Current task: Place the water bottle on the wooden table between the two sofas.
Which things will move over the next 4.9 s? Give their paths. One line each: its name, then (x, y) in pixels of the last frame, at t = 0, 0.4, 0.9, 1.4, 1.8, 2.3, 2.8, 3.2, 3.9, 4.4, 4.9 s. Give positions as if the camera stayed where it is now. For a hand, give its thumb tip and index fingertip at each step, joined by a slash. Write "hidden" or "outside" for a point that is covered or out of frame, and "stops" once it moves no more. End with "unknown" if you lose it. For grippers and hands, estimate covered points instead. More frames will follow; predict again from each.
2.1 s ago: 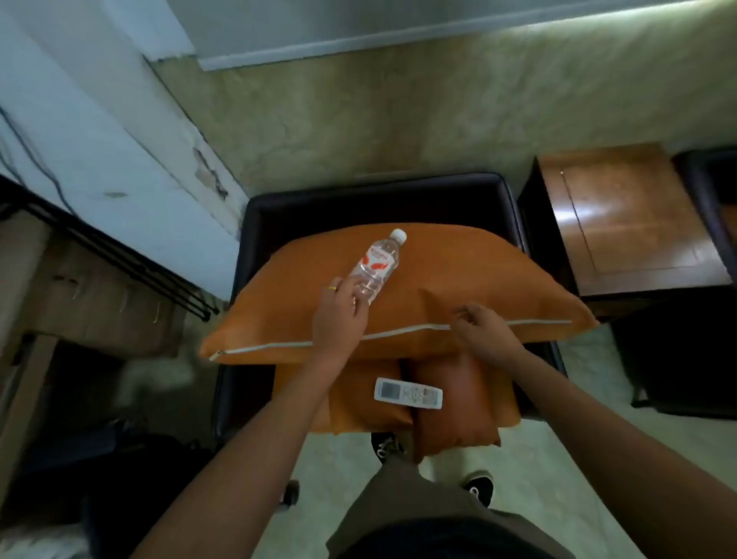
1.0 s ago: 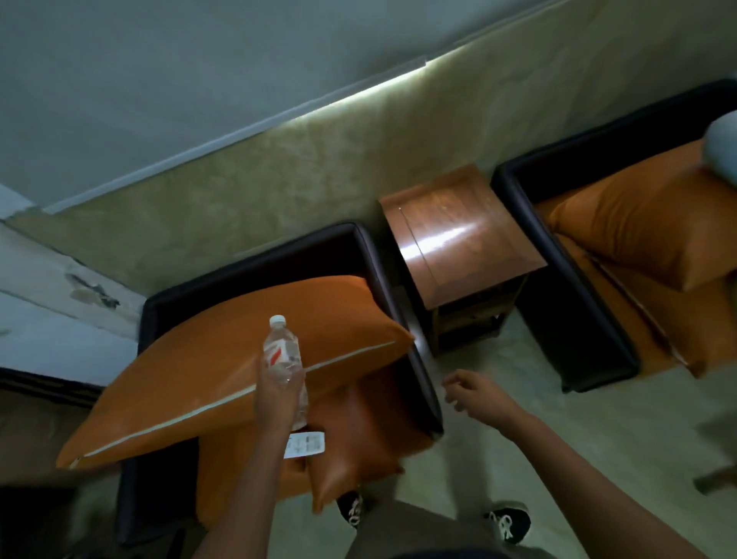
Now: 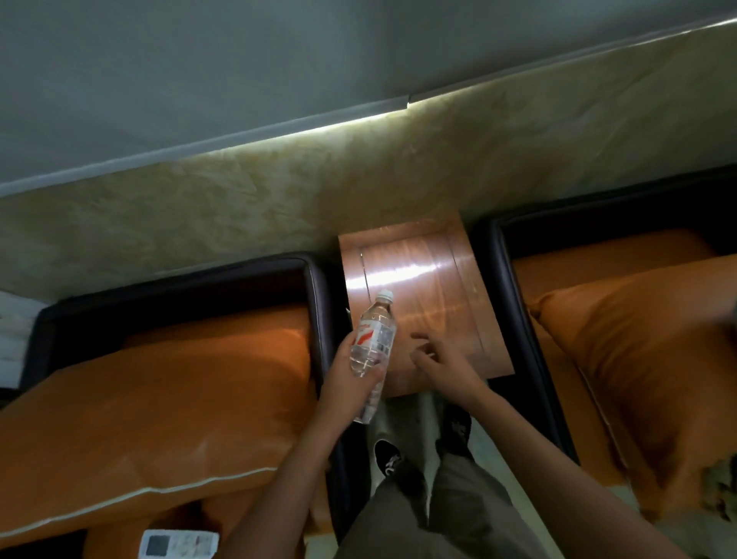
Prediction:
clear plastic water bottle: (372, 352) (387, 294) (381, 247) (383, 235) (385, 245) (384, 261) (369, 233) (358, 221) stops
left hand: (385, 364)/(367, 330) (382, 288)/(373, 274) (381, 254)/(366, 236) (380, 250)/(364, 232) (380, 262)/(368, 244) (377, 275)/(372, 264) (358, 242)/(358, 237) (343, 237)/(345, 229) (363, 291)/(345, 273) (389, 406)/(371, 387) outside
right hand: (412, 351)/(408, 336) (400, 296)/(399, 271) (393, 263)/(394, 230) (392, 257)/(398, 222) (393, 265)/(398, 238) (396, 271)/(392, 253) (381, 239)/(376, 230) (363, 240)/(366, 219) (392, 273)/(389, 252) (412, 346)/(400, 331) (438, 470)/(426, 461)

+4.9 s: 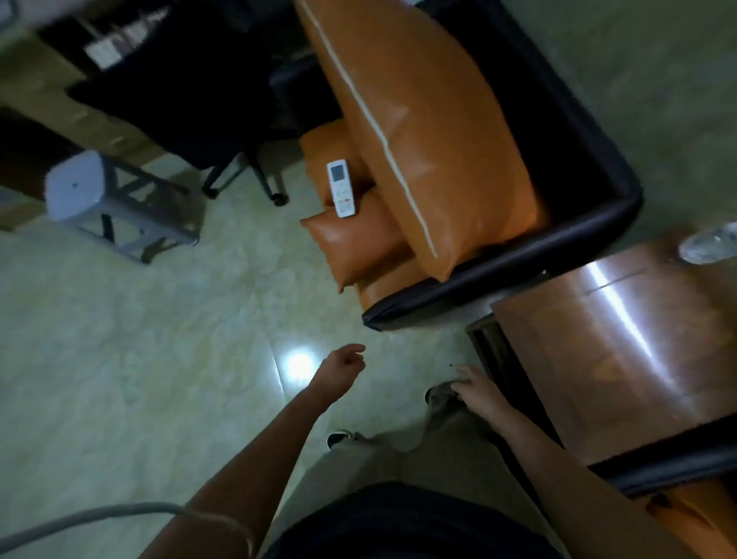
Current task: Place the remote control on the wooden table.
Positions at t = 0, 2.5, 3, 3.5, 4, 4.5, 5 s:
white remote control: (341, 188) (341, 188) (341, 185) (318, 200) (299, 222) (308, 306) (388, 472)
left hand: (361, 362)/(365, 352) (234, 176)/(250, 178) (232, 151)/(246, 153) (267, 145)/(280, 152) (296, 166)/(312, 175) (290, 303)/(328, 307) (378, 453)/(417, 456)
right hand: (454, 386)/(454, 373) (316, 168)/(338, 173) (315, 199)/(348, 175) (292, 195)/(320, 205) (273, 217)/(307, 218) (280, 305)/(325, 308) (357, 505)/(389, 532)

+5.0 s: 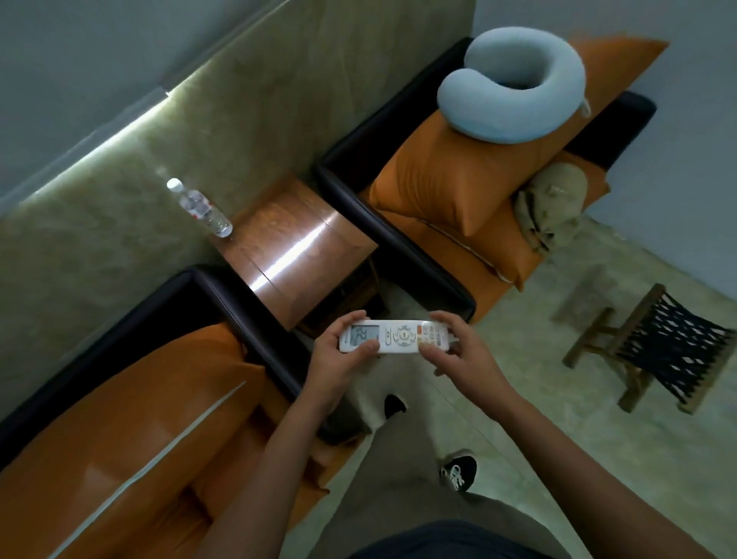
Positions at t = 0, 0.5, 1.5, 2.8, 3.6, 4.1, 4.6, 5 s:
white remote control: (395, 337) (334, 237) (268, 212) (261, 207) (252, 200) stops
left hand: (377, 345)/(367, 318) (325, 251)/(295, 238) (264, 220)/(241, 220) (272, 222)/(254, 220) (265, 217)/(244, 214) (265, 219)/(241, 217) (286, 248)/(267, 241) (303, 290)/(287, 296)
right hand: (422, 347)/(427, 318) (353, 233)/(365, 209) (284, 207)/(281, 191) (292, 214)/(283, 196) (283, 205)/(275, 187) (282, 205)/(272, 187) (303, 220)/(294, 206) (320, 249)/(313, 240)

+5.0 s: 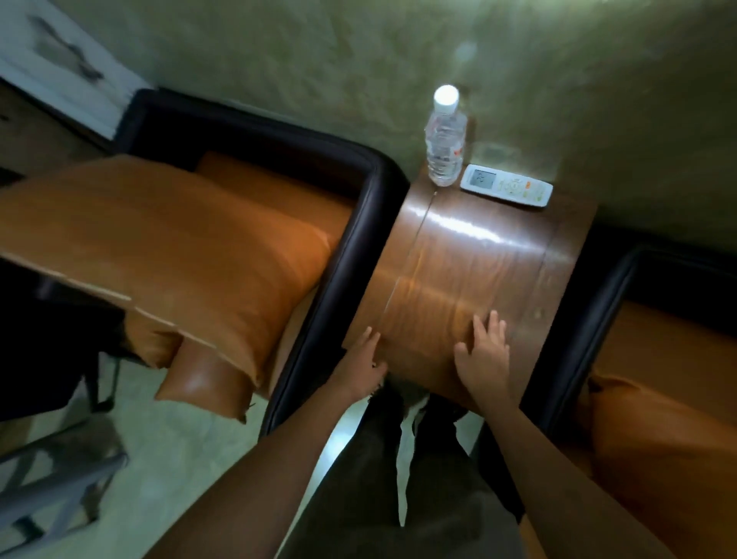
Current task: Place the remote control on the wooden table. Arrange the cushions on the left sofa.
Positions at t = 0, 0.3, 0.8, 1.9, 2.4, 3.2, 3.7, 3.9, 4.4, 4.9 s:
large orange cushion: (167, 254) (167, 254) (167, 254) (167, 254) (167, 254) (167, 254) (171, 255) (170, 253) (202, 228) (238, 205)
left hand: (385, 359)/(377, 329) (325, 433)/(314, 405) outside/(226, 542) outside outside outside (37, 267)/(43, 222) (49, 258)/(55, 213) (105, 196)/(112, 160) (170, 145)/(177, 123)
right hand: (462, 343)/(478, 317) (430, 380)/(435, 363) (321, 448)/(327, 434) (130, 548)/(140, 538) (23, 448)/(31, 431) (15, 332)/(35, 300) (83, 288)/(119, 258) (79, 278)/(113, 245) (136, 212)/(179, 188) (206, 160)/(232, 148)

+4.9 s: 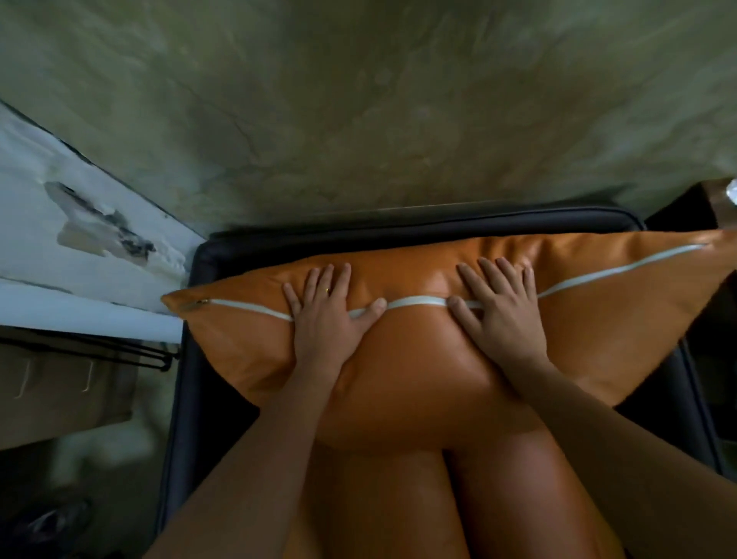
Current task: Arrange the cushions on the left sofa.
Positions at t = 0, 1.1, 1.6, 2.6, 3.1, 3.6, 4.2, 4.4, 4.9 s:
large orange cushion: (426, 340) (420, 322) (437, 313) (436, 299) (418, 285) stops
small orange cushion: (386, 509) (386, 509) (386, 509) (386, 509) (396, 509) (397, 513) (350, 545) (344, 546) (292, 556)
left hand: (381, 298)/(344, 263) (369, 283)/(352, 248) (365, 251)/(353, 206) (371, 355)/(346, 318) (372, 509)/(324, 474) (367, 534)/(320, 488) outside/(281, 529) (286, 546)/(280, 518) outside
right hand: (453, 297)/(464, 265) (461, 278)/(455, 238) (503, 251)/(502, 193) (469, 361)/(489, 316) (417, 510)/(431, 455) (406, 529)/(428, 467) outside/(394, 525) outside/(388, 512) (317, 536)/(346, 492)

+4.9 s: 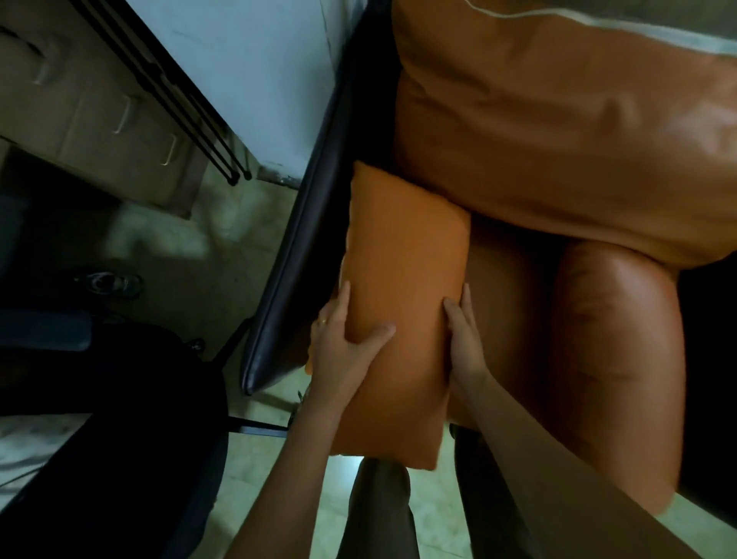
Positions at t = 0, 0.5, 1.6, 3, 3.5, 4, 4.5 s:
small orange cushion: (401, 317) (370, 285) (646, 390) stops
small reddish-orange cushion: (618, 371) (618, 371) (618, 371) (666, 406) (655, 401) (636, 396) (703, 419)
left hand: (395, 326)/(344, 278) (361, 344)/(318, 294) (522, 346)/(513, 302) (689, 434)/(672, 347) (704, 386)/outside outside outside
right hand: (445, 298)/(464, 284) (386, 293)/(429, 271) (651, 363)/(687, 328) outside (696, 457)/outside (710, 536)/(710, 555) outside

